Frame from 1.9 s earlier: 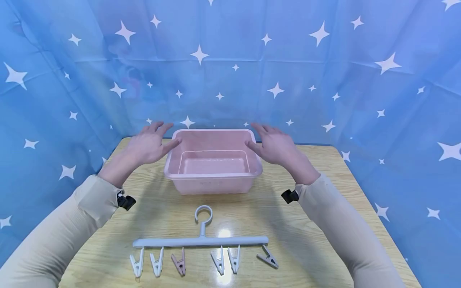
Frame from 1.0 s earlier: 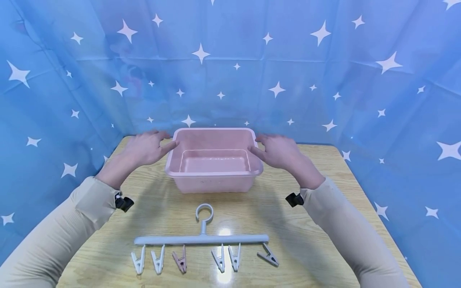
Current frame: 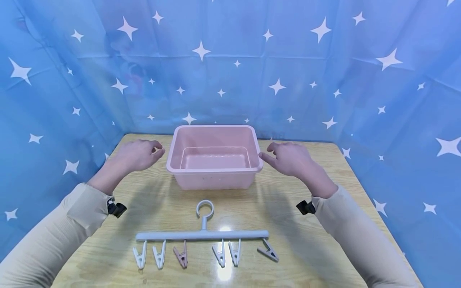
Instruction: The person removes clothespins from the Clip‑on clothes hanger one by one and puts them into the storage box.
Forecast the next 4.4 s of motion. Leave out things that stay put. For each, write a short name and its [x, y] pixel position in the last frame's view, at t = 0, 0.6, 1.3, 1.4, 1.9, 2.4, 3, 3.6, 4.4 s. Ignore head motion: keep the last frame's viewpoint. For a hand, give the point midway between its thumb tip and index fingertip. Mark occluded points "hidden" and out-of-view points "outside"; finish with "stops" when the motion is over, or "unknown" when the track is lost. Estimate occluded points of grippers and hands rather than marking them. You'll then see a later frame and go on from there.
gray clothespin: [269, 253] [269, 253] [269, 253] [269, 253] [269, 253] [269, 253] [269, 253] [269, 253] [268, 241]
white clothespin: [236, 254] [236, 254] [236, 254] [236, 254] [236, 254] [236, 254] [236, 254] [236, 254] [236, 245]
left hand: [168, 149] [164, 162] [171, 178] [172, 180] [178, 191] [181, 206] [183, 226] [183, 237] [184, 238]
right hand: [271, 153] [267, 166] [261, 181] [260, 183] [252, 194] [247, 206] [246, 221] [246, 232] [245, 225]

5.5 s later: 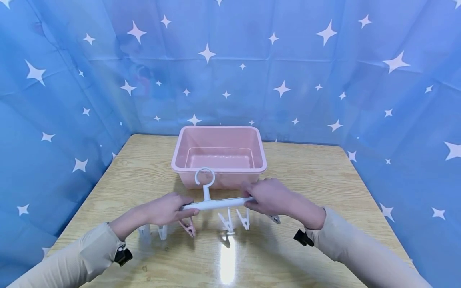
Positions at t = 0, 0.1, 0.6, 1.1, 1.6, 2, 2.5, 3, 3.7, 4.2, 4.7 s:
white clip-on clothes hanger: [207, 205] [207, 202] [204, 187] [200, 173] [194, 164] [190, 155] [187, 151] [187, 147] [189, 145] [192, 143] [195, 141]
gray clothespin: [275, 218] [274, 217] [274, 200] [267, 181] [258, 164] [255, 151] [252, 146] [252, 142] [258, 139] [261, 135] [264, 131]
white clothespin: [244, 220] [243, 218] [242, 199] [238, 182] [234, 170] [229, 159] [228, 153] [229, 149] [232, 147] [234, 145] [237, 143]
left hand: [199, 213] [198, 210] [200, 192] [192, 182] [189, 173] [185, 166] [182, 162] [183, 158] [186, 155] [187, 153] [190, 152]
right hand: [252, 202] [251, 200] [251, 183] [251, 166] [254, 151] [258, 144] [254, 141] [252, 137] [258, 132] [264, 128] [267, 124]

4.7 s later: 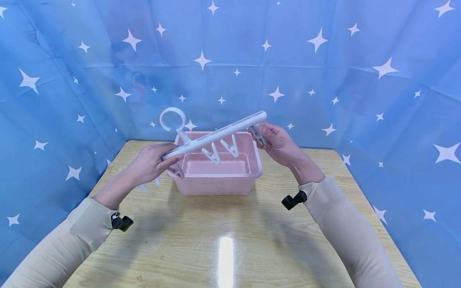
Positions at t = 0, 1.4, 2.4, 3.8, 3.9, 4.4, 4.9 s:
white clip-on clothes hanger: [189, 146] [195, 142] [194, 140] [184, 136] [184, 136] [181, 135] [177, 134]
gray clothespin: [258, 135] [261, 127] [266, 117] [250, 127] [249, 128] [246, 134] [242, 139]
white clothespin: [232, 147] [235, 142] [236, 138] [226, 130] [226, 130] [222, 129] [220, 128]
left hand: [185, 157] [191, 154] [192, 150] [182, 147] [182, 147] [179, 146] [177, 146]
right hand: [261, 129] [266, 122] [270, 119] [255, 130] [254, 131] [250, 135] [246, 139]

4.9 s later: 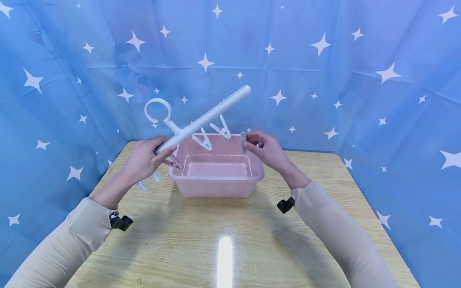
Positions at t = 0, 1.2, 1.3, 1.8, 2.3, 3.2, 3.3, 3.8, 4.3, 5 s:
white clip-on clothes hanger: [180, 136] [177, 135] [177, 135] [179, 136] [184, 136] [189, 137] [189, 137] [193, 138] [196, 139] [199, 140]
gray clothespin: [244, 142] [238, 152] [236, 164] hidden hidden hidden hidden hidden hidden hidden
white clothespin: [223, 130] [219, 129] [219, 129] [222, 130] [226, 130] [232, 133] [232, 133] [236, 134] [239, 135] [242, 136]
left hand: [179, 147] [176, 146] [176, 146] [177, 147] [182, 147] [188, 147] [188, 147] [192, 148] [195, 148] [198, 150]
right hand: [249, 141] [242, 152] [242, 153] [243, 148] [244, 141] [246, 135] [246, 134] [246, 131] stops

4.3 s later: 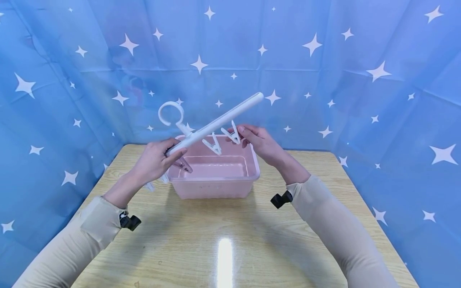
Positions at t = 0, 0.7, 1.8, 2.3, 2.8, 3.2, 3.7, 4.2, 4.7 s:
white clip-on clothes hanger: [191, 140] [194, 141] [194, 140] [191, 140] [188, 140] [186, 140] [184, 139] stops
white clothespin: [233, 135] [236, 137] [238, 136] [237, 134] [234, 132] [232, 130] [230, 127] [227, 124] [226, 120]
right hand: [238, 130] [237, 130] [240, 131] [238, 128] [235, 127] [234, 126] [232, 124] [229, 122] [230, 120]

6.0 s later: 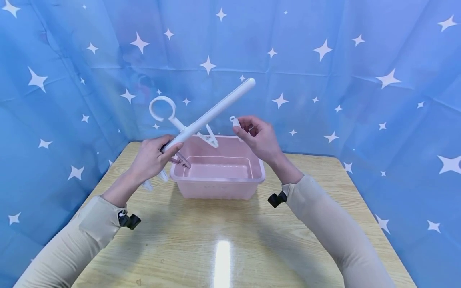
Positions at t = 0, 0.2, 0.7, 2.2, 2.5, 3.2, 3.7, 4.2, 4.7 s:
white clip-on clothes hanger: [187, 134] [189, 133] [192, 133] [197, 133] [197, 133] [201, 133] stops
white clothespin: [236, 123] [239, 126] [243, 133] [248, 146] [249, 150] [251, 156] hidden hidden hidden
left hand: [186, 144] [188, 144] [192, 143] [196, 142] [197, 142] [200, 142] stops
right hand: [240, 126] [243, 128] [246, 133] [252, 148] [253, 152] [256, 158] [256, 155] [252, 150] [248, 148]

